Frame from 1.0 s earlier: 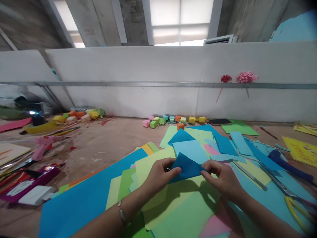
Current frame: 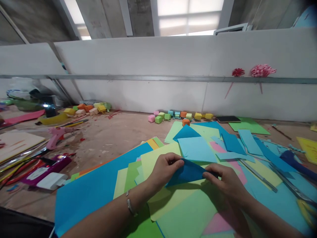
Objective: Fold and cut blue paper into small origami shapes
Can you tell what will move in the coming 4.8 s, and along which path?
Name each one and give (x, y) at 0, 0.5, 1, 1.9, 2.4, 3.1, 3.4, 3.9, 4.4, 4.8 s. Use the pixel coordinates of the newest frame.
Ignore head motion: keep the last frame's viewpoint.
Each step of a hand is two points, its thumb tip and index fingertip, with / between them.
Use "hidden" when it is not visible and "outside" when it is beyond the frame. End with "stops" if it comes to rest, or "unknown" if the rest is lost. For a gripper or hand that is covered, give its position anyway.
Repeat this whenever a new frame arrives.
small blue paper square: (187, 173) (186, 174) (186, 179) (190, 183) (193, 182) (192, 182) (192, 182) (192, 180) (187, 183) (185, 182)
left hand: (184, 162)/(184, 162) (184, 162)/(184, 160) (183, 166)/(183, 164) (182, 171)/(182, 178) (188, 187)/(181, 180) (189, 187)/(181, 180) (188, 187)/(181, 180) (192, 193)/(181, 178) (178, 199)/(184, 172) (166, 200)/(181, 171)
right hand: (203, 171)/(205, 179) (204, 174)/(205, 183) (204, 179)/(206, 188) (210, 186)/(209, 189) (212, 187)/(211, 191) unknown

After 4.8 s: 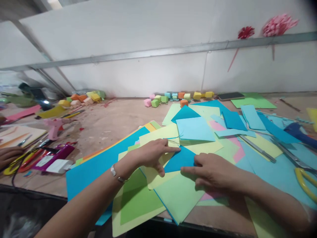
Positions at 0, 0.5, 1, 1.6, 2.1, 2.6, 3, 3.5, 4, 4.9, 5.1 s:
small blue paper square: (182, 159) (184, 160) (184, 158) (193, 146) (194, 140) (194, 144) (193, 148) (192, 145) (191, 142) (191, 150) (190, 149)
left hand: (165, 175)/(179, 150) (163, 176)/(179, 149) (179, 160)/(179, 140) (180, 145)/(181, 149) (181, 144)/(176, 141) (183, 143)/(174, 149) (178, 143)/(180, 141) (187, 169)/(181, 126) (176, 141)/(178, 145) (177, 145)/(183, 143) (177, 146)/(182, 143)
right hand: (197, 176)/(185, 171) (217, 158)/(227, 164) (196, 161)/(192, 148) (207, 145)/(200, 141) (208, 139)/(212, 147) (203, 144)/(199, 139) (205, 143)/(201, 141) (205, 142)/(212, 146) (205, 138)/(200, 144) (204, 143)/(203, 137) (204, 142)/(204, 146)

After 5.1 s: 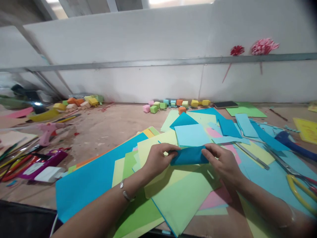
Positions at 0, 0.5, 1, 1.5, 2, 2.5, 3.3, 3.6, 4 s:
small blue paper square: (189, 156) (190, 162) (188, 165) (190, 165) (193, 164) (194, 164) (186, 167) stops
left hand: (176, 153)/(181, 150) (177, 155)/(181, 155) (177, 158)/(180, 158) (178, 159)/(182, 162) (189, 154)/(183, 158) (191, 172)/(183, 161) (177, 178)/(191, 162) (176, 179)/(191, 159) (179, 176)/(190, 157)
right hand: (203, 149)/(202, 153) (202, 151)/(201, 155) (200, 155)/(201, 160) (200, 155)/(199, 158) (200, 155)/(199, 159) (199, 155)/(199, 159) (198, 165)/(197, 170) (211, 185)/(207, 185) (207, 170)/(201, 171)

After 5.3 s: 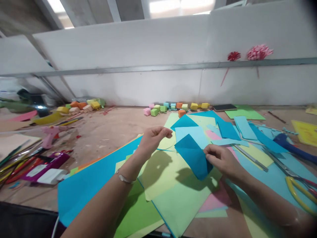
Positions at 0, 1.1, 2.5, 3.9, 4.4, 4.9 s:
small blue paper square: (194, 155) (189, 159) (194, 157) (194, 166) stops
left hand: (171, 130)/(172, 133) (188, 157)/(186, 150) (184, 152)/(186, 154) (180, 161)/(188, 163) (192, 159)/(186, 160) (195, 176)/(187, 160)
right hand: (207, 156)/(207, 159) (201, 159)/(196, 164) (204, 148)/(203, 149) (200, 155)/(202, 158) stops

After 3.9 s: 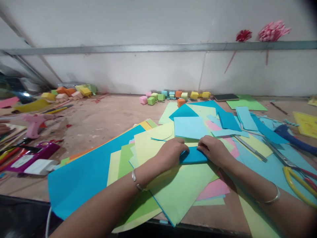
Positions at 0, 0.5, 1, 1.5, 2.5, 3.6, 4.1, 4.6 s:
small blue paper square: (193, 156) (194, 155) (194, 156) (191, 156) (192, 156) (192, 144) (188, 152) (191, 156)
left hand: (179, 152)/(187, 153) (191, 150)/(185, 150) (193, 166)/(186, 151) (176, 167)/(189, 154) (185, 162)/(186, 152) (181, 145)/(184, 152) (184, 169)/(185, 151) (179, 164)/(181, 165)
right hand: (199, 145)/(201, 148) (199, 146)/(201, 149) (199, 145)/(201, 149) (199, 146)/(200, 149) (219, 152)/(224, 154) (202, 152)/(198, 151) (194, 173)/(194, 175) unknown

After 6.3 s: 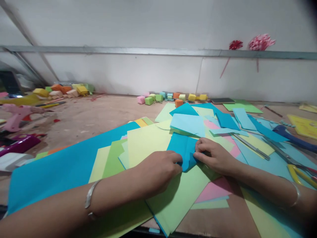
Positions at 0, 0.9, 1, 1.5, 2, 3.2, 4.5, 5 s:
small blue paper square: (183, 151) (183, 150) (184, 151) (183, 150) (184, 150) (185, 149) (187, 148) (175, 147)
left hand: (172, 170)/(178, 175) (172, 169)/(177, 176) (173, 169)/(178, 175) (172, 170)/(177, 176) (172, 165)/(179, 170) (182, 171)/(187, 170) (183, 174)/(188, 169) (170, 156)/(177, 164)
right hand: (194, 152)/(200, 159) (191, 155)/(202, 159) (191, 156)/(202, 159) (190, 156)/(202, 159) (190, 157)/(202, 159) (199, 154)/(203, 154) (212, 147)/(200, 148) (200, 149)/(192, 152)

